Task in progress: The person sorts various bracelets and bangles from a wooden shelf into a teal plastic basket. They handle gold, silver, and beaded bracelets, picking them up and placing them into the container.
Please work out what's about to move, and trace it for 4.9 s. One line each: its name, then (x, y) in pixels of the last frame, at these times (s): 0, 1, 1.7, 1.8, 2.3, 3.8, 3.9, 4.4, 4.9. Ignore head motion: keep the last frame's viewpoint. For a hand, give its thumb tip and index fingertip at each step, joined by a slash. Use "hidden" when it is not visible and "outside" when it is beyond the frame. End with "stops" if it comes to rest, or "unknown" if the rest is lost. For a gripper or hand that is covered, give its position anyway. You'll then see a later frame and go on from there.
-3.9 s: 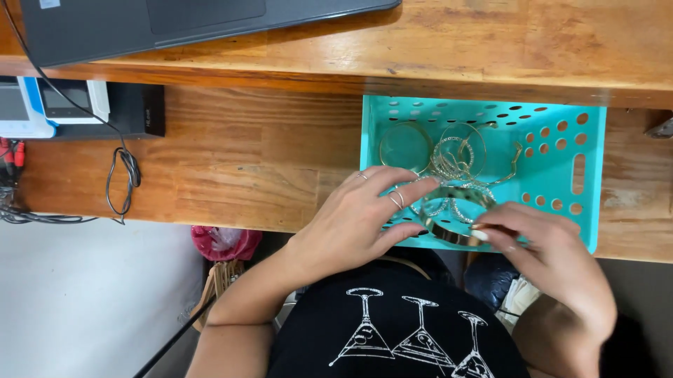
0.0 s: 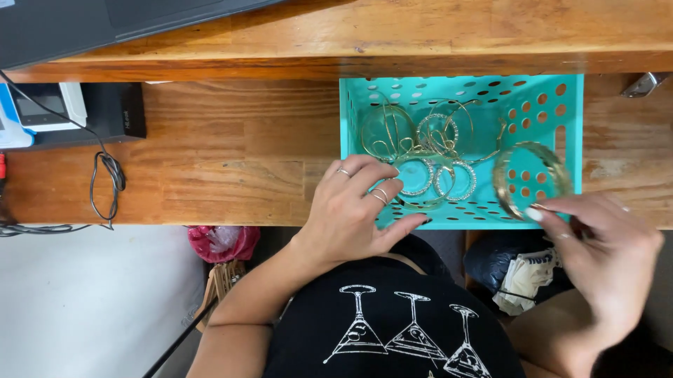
polished gold bangle: (532, 182) (480, 174) stops
gold wire swirl cuff: (392, 133) (392, 133) (392, 133) (392, 133) hidden (639, 141) (625, 119) (615, 118) (604, 120)
wide hammered silver cuff: hidden hidden (573, 151) (521, 128) (481, 125) (489, 121) stops
left hand: (426, 219)/(399, 191) (386, 199)/(375, 188) (403, 194)/(399, 152) (411, 208)/(425, 146) (398, 158)/(405, 137) (445, 269)/(445, 236) (441, 260)/(440, 234) (412, 209)/(409, 189) (422, 234)/(407, 178)

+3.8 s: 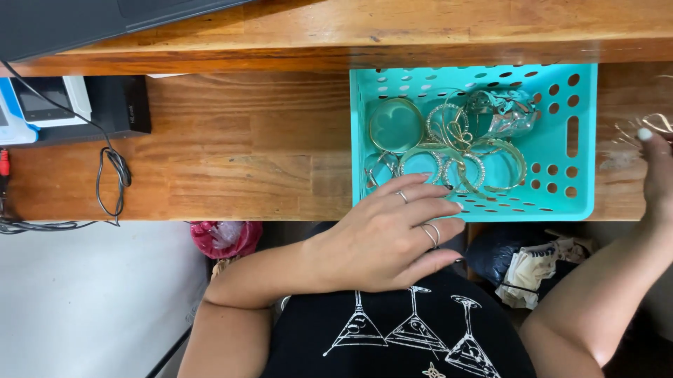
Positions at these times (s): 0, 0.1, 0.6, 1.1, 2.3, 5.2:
wide gold bangle: (429, 171) (429, 171) (429, 171) (429, 171) (455, 179) (576, 168)
gold wire swirl cuff: (646, 131) (632, 109) (623, 107) (607, 114) stops
smooth silver bangle: (382, 170) (382, 170) hidden hidden hidden (421, 191)
left hand: (457, 260)/(457, 227) (452, 251)/(451, 225) (421, 201)/(417, 180) (431, 225)/(415, 169) (409, 167)/(407, 156) (424, 232)/(394, 180)
right hand: (644, 130)/(651, 136) (622, 119)/(637, 126) (647, 124)/(639, 136) (464, 144)/(468, 115) (479, 206)/(482, 199) (642, 199)/(633, 189)

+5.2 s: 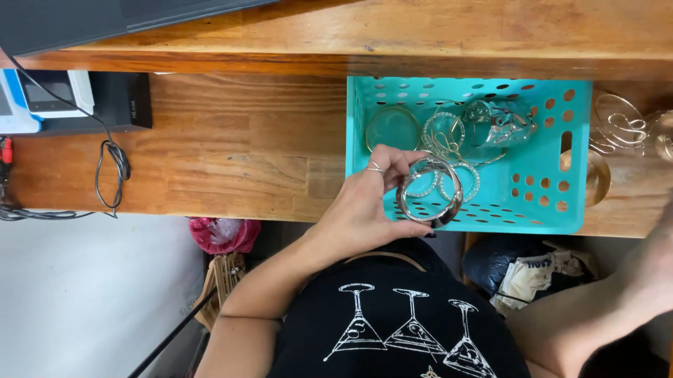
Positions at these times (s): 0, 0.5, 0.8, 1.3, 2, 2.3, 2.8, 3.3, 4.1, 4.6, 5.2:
teal plastic basket: (467, 154) (467, 154) (465, 154) (393, 151) (390, 145) stops
wide gold bangle: (587, 178) (587, 178) (587, 178) (587, 178) (587, 178) (587, 178) (574, 178) (520, 170) stops
gold wire looped cuff: (448, 133) (448, 133) (448, 133) (448, 133) (448, 133) (448, 133) (448, 133) (442, 153) (431, 187) (615, 183) (580, 181)
wide hammered silver cuff: (498, 124) (498, 124) (498, 124) (498, 124) (498, 124) (498, 124) (498, 124) (498, 124) (498, 124) (434, 120) (449, 121)
smooth silver bangle: (429, 192) (443, 223) (560, 234) (615, 201) (529, 123) (521, 111) (521, 119) stops
left hand: (431, 234)/(402, 180) (431, 260)/(426, 191) (387, 245)/(390, 178) (313, 237)/(288, 195) (327, 222)/(295, 203) (348, 216)/(319, 205) (368, 193)/(348, 189) (368, 129)/(376, 143) (431, 205)/(445, 189) (405, 186)/(443, 120) (426, 125)/(460, 104)
right hand: (655, 210)/(646, 199) (449, 273)/(450, 234) (543, 275)/(575, 264) (605, 218)/(614, 222) (522, 136)/(536, 123) (511, 133)/(529, 113) (542, 197)/(543, 193) (537, 199)/(555, 182) (445, 222)/(460, 178) (626, 177)/(637, 180) (628, 165)/(660, 159)

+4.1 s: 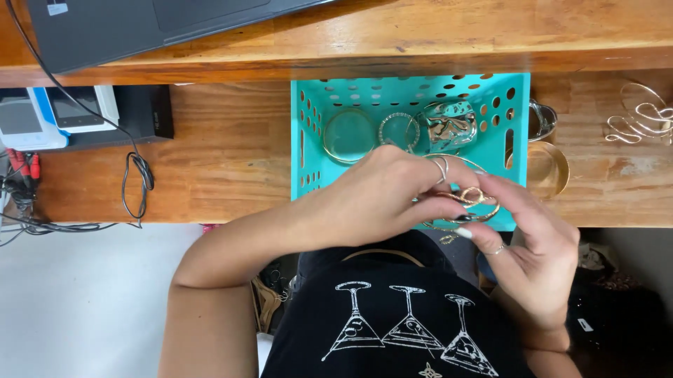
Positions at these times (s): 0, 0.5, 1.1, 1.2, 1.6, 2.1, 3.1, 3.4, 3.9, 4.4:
gold wire looped cuff: (463, 192) (637, 181) (604, 180) stops
wide hammered silver cuff: (448, 125) (452, 124) (466, 124) (468, 124) (464, 170) (456, 167) (516, 186) (629, 125) (613, 115) (598, 117)
left hand: (462, 209)/(474, 193) (424, 190)/(461, 124) (442, 128)/(475, 106) (445, 135)/(472, 110) (463, 199)/(468, 123) (454, 183)/(441, 121) (469, 241)/(471, 129) (418, 240)/(420, 174) (373, 191)/(371, 158) (356, 184)/(357, 167)
right hand: (475, 225)/(487, 181) (648, 174)/(659, 176) (651, 162)/outside (648, 170)/outside (483, 219)/(520, 173) (436, 215)/(503, 151) (503, 218)/(528, 207) (607, 143)/(622, 130) (588, 136)/(605, 126) (442, 171)/(441, 157)

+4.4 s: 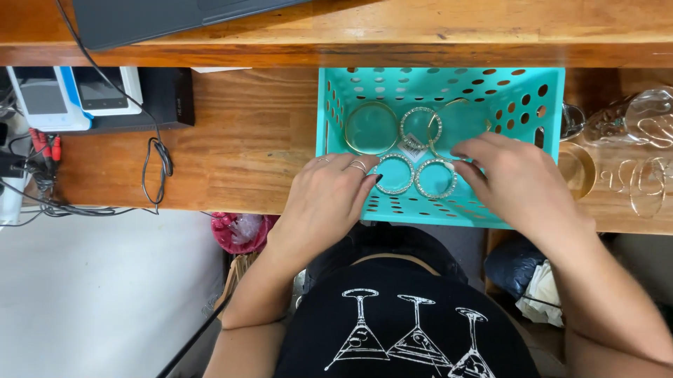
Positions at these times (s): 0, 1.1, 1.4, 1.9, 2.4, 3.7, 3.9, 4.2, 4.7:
thin gold bracelet: (460, 130) (660, 185) outside outside outside outside outside outside hidden
rhinestone bracelet: (421, 127) (421, 127) (421, 127) (421, 122) (457, 151) (494, 160) (495, 150) (490, 170) (458, 143)
flat gold bangle: (371, 127) (371, 127) (371, 127) (371, 127) hidden (399, 126) (423, 163) (403, 158) (395, 148)
left hand: (376, 176)/(376, 160) (382, 159)/(382, 153) (388, 142)/(395, 142) (400, 144)/(402, 148) (422, 149)/(426, 155) (385, 155)/(397, 152) (413, 195)/(417, 188) (393, 192)/(395, 190) (378, 171)/(379, 185)
right hand: (461, 167)/(460, 153) (658, 243)/(664, 239) (669, 202)/outside (666, 184)/outside (508, 175)/(512, 164) (498, 181)/(504, 170) (498, 172)/(502, 166) (488, 184)/(490, 176) (475, 159)/(472, 164)

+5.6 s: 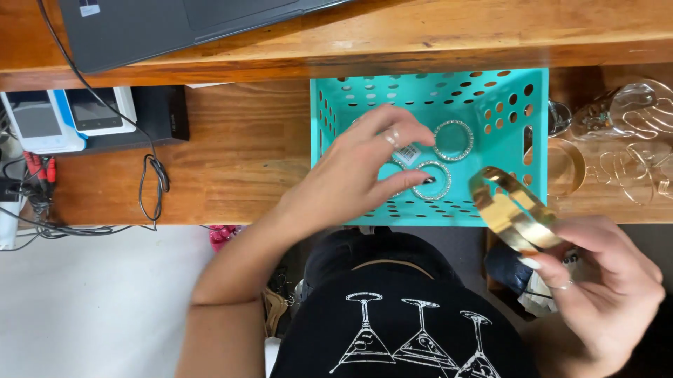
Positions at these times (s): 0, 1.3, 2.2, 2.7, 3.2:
rhinestone bracelet: (389, 176) (367, 204) (462, 160) (409, 162) (362, 129)
left hand: (422, 183)/(429, 146) (346, 190)/(344, 189) (402, 185)/(421, 150) (378, 175)/(372, 183) (351, 142)/(357, 154)
right hand: (528, 259)/(549, 235) (387, 146)/(376, 142) (485, 153)/(494, 149) (433, 139)/(443, 155) (445, 160)/(445, 161)

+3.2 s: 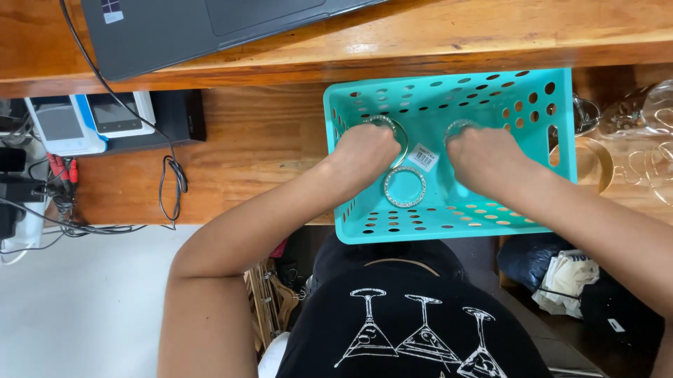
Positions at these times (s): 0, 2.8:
shiny gold bangle: (385, 143) (419, 201)
left hand: (369, 148)/(374, 160) (396, 226)/(384, 206)
right hand: (464, 165)/(463, 166) (620, 233)/(605, 205)

